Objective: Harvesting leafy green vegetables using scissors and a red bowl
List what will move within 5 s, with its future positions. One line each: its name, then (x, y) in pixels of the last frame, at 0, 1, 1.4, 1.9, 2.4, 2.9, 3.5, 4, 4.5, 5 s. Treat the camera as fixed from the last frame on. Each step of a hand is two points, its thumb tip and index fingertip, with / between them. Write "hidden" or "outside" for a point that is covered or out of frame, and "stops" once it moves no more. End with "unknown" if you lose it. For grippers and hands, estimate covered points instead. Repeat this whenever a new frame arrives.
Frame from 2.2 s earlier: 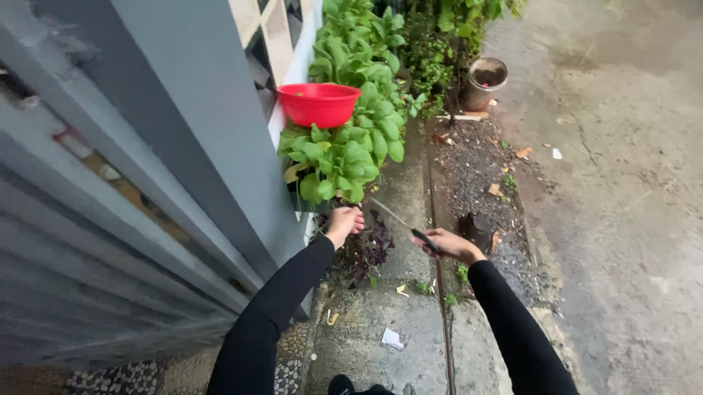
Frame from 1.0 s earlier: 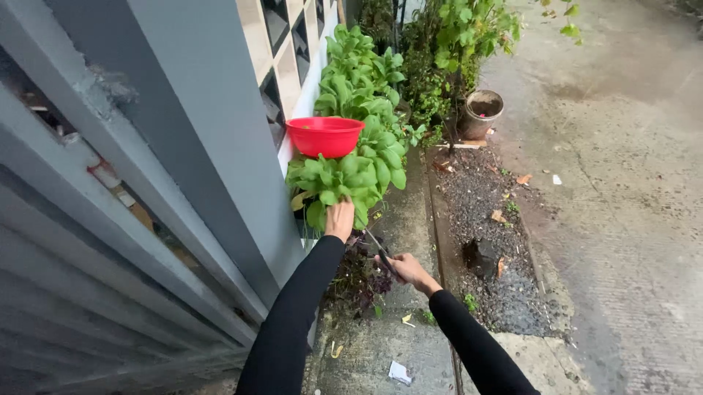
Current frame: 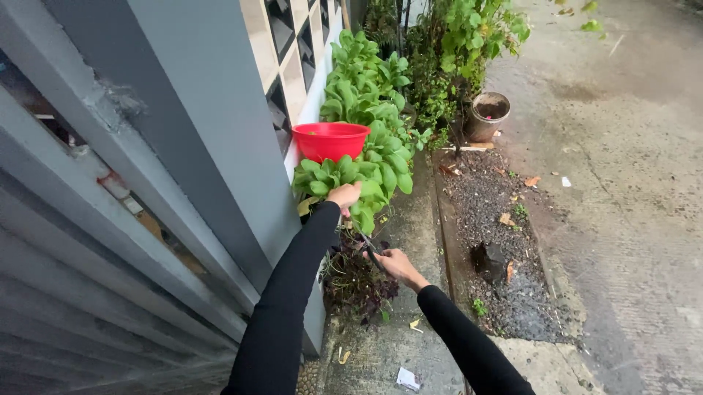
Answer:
black-handled scissors: (369, 248) (361, 244) (358, 244) (356, 242) (366, 244) (385, 239) (415, 235) (421, 229) (399, 253) (381, 246)
long green leaf: (370, 193) (369, 193) (373, 195) (372, 193) (375, 182) (361, 111) (330, 89) hidden hidden hidden
oval green leaf: hidden hidden hidden hidden hidden hidden hidden hidden (344, 218) (328, 226)
left hand: (360, 183)/(353, 202) (360, 181)/(352, 195) (368, 182)/(358, 194) (367, 180)/(356, 192) (369, 176)/(368, 188) (360, 128)/(358, 129) (347, 113)/(338, 102) (329, 154)/(321, 148) (348, 207)/(344, 219) (339, 214)/(331, 213)
right hand: (369, 255)/(381, 267) (353, 247)/(362, 261) (354, 248)/(364, 264) (354, 247)/(361, 261) (368, 246)/(372, 261) (387, 242)/(390, 257) (416, 250)/(419, 259) (423, 236)/(422, 254) (409, 257)/(411, 277) (387, 250)/(389, 268)

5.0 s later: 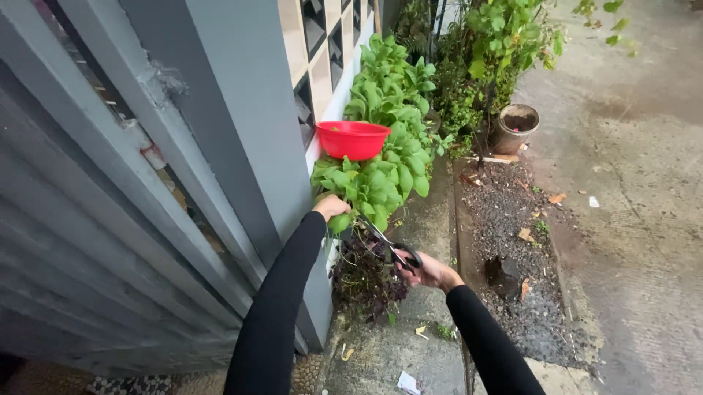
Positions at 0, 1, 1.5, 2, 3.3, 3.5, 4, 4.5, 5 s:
black-handled scissors: (389, 245) (375, 241) (393, 254) (432, 228) (405, 185) (402, 192) (410, 191) (418, 150) (416, 131)
oval green leaf: (341, 222) (335, 223) (345, 179) (354, 136) hidden hidden hidden hidden hidden
left hand: (352, 211)/(344, 209) (344, 214)/(339, 210) (332, 161)/(327, 160) (345, 122)/(346, 117) (349, 160)/(352, 163) (350, 165)/(351, 168) (360, 137)/(362, 141) (363, 110)/(366, 114) (359, 106)/(362, 111)
right hand: (395, 249)/(395, 267) (375, 244)/(378, 260) (398, 260)/(403, 275) (432, 236)/(433, 248) (403, 194)/(403, 204) (402, 202)/(398, 208) (407, 198)/(404, 205) (415, 156)/(418, 166) (414, 135)/(414, 148)

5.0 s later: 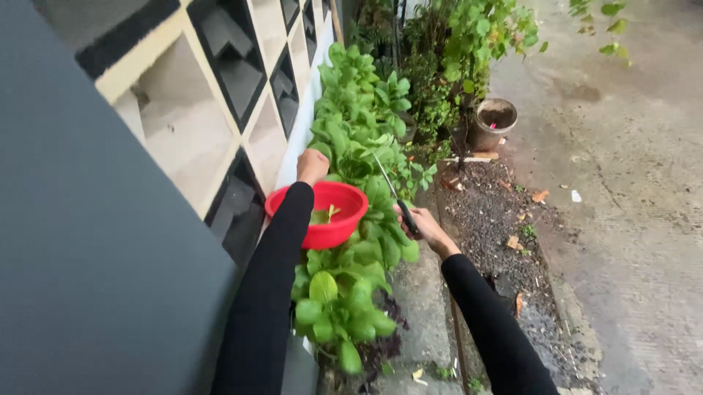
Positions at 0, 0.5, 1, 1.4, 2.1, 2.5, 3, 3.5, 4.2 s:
black-handled scissors: (398, 200) (367, 177) (368, 171) (364, 174) (349, 165) (339, 168) stops
right hand: (395, 207)/(397, 221) (372, 189)/(387, 197) (370, 179)/(382, 188) (371, 183)/(386, 190) (360, 174)/(364, 168) (353, 163)/(349, 166) stops

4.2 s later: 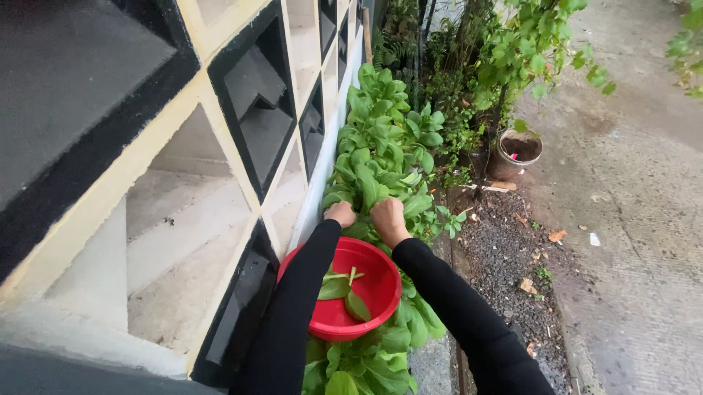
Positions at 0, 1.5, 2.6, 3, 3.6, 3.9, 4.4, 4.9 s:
red plastic bowl: (341, 287) (341, 287) (341, 287) (341, 287) (341, 287) (341, 287) (348, 284) (357, 287)
black-handled scissors: (367, 219) (370, 232) (372, 230) (366, 224) (366, 228) (375, 225) (397, 256) (418, 257)
pale curved green leaf: hidden hidden hidden hidden hidden (350, 199) (364, 226) (371, 213)
left hand: (352, 213)/(349, 208) (357, 203)/(358, 205) (352, 204)/(349, 208) (350, 206)/(344, 207) (351, 204)/(348, 206) (332, 189)/(335, 192) (354, 224)/(352, 218) (345, 212)/(346, 197)
right hand: (383, 211)/(379, 219) (377, 237)/(382, 230) (384, 226)/(384, 232) (381, 238)/(382, 235) (380, 228)/(378, 231) (373, 245)/(393, 240) (399, 270)/(401, 278) (417, 283)/(417, 281)

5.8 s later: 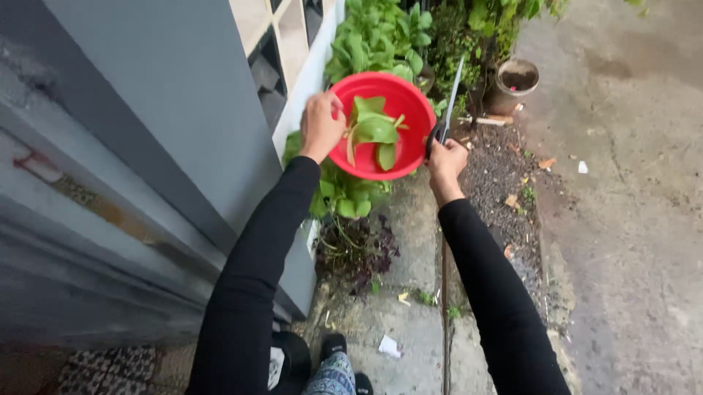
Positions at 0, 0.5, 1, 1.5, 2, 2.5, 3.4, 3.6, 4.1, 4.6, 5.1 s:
red plastic bowl: (378, 126) (387, 138) (388, 149) (375, 168) (376, 215) (374, 247) (383, 291) (377, 309) (360, 335) (353, 331) (354, 293)
black-handled scissors: (445, 118) (460, 127) (464, 143) (457, 183) (455, 234) (447, 257) (439, 318) (422, 339) (378, 381) (370, 369) (370, 327)
upturned black pot: (288, 360) (288, 360) (288, 360) (288, 360) (288, 360) (288, 360) (288, 360) (288, 360) (288, 360) (288, 360) (325, 316)
left hand: (338, 112)/(338, 108) (352, 141)/(345, 141) (350, 146)/(347, 150) (332, 154)/(332, 153) (329, 198)/(334, 196) (331, 238)/(333, 232) (348, 274)/(353, 268) (347, 292)/(351, 287) (338, 318)/(338, 316) (328, 315)/(332, 312) (328, 288)/(330, 284)
right hand: (429, 139)/(431, 144) (440, 151)/(443, 154) (442, 165)/(445, 169) (431, 194)/(434, 202) (428, 245)/(433, 254) (424, 272)/(428, 280) (415, 319)/(419, 330) (406, 337)/(407, 349) (346, 373)/(362, 378) (360, 366)/(362, 371) (361, 316)/(364, 315)

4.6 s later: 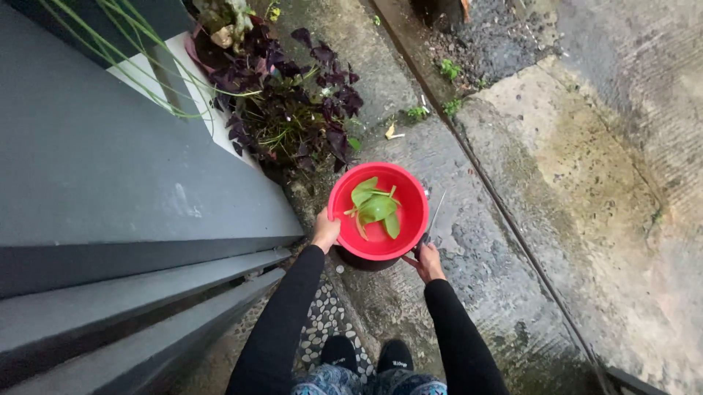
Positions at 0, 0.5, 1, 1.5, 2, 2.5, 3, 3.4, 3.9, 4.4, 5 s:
red plastic bowl: (378, 211) (347, 168) (352, 174) (364, 183) (371, 199) stops
black-handled scissors: (426, 234) (395, 191) (424, 179) (479, 149) hidden hidden hidden hidden hidden hidden hidden
upturned black pot: (367, 261) (341, 224) (347, 230) stops
left hand: (339, 218)/(340, 210) (312, 186)/(309, 179) (323, 183)/(310, 183) (308, 161)/(297, 161) unknown
right hand: (414, 240)/(418, 242) (376, 188)/(377, 183) (409, 183)/(412, 188) (460, 153)/(465, 178) unknown

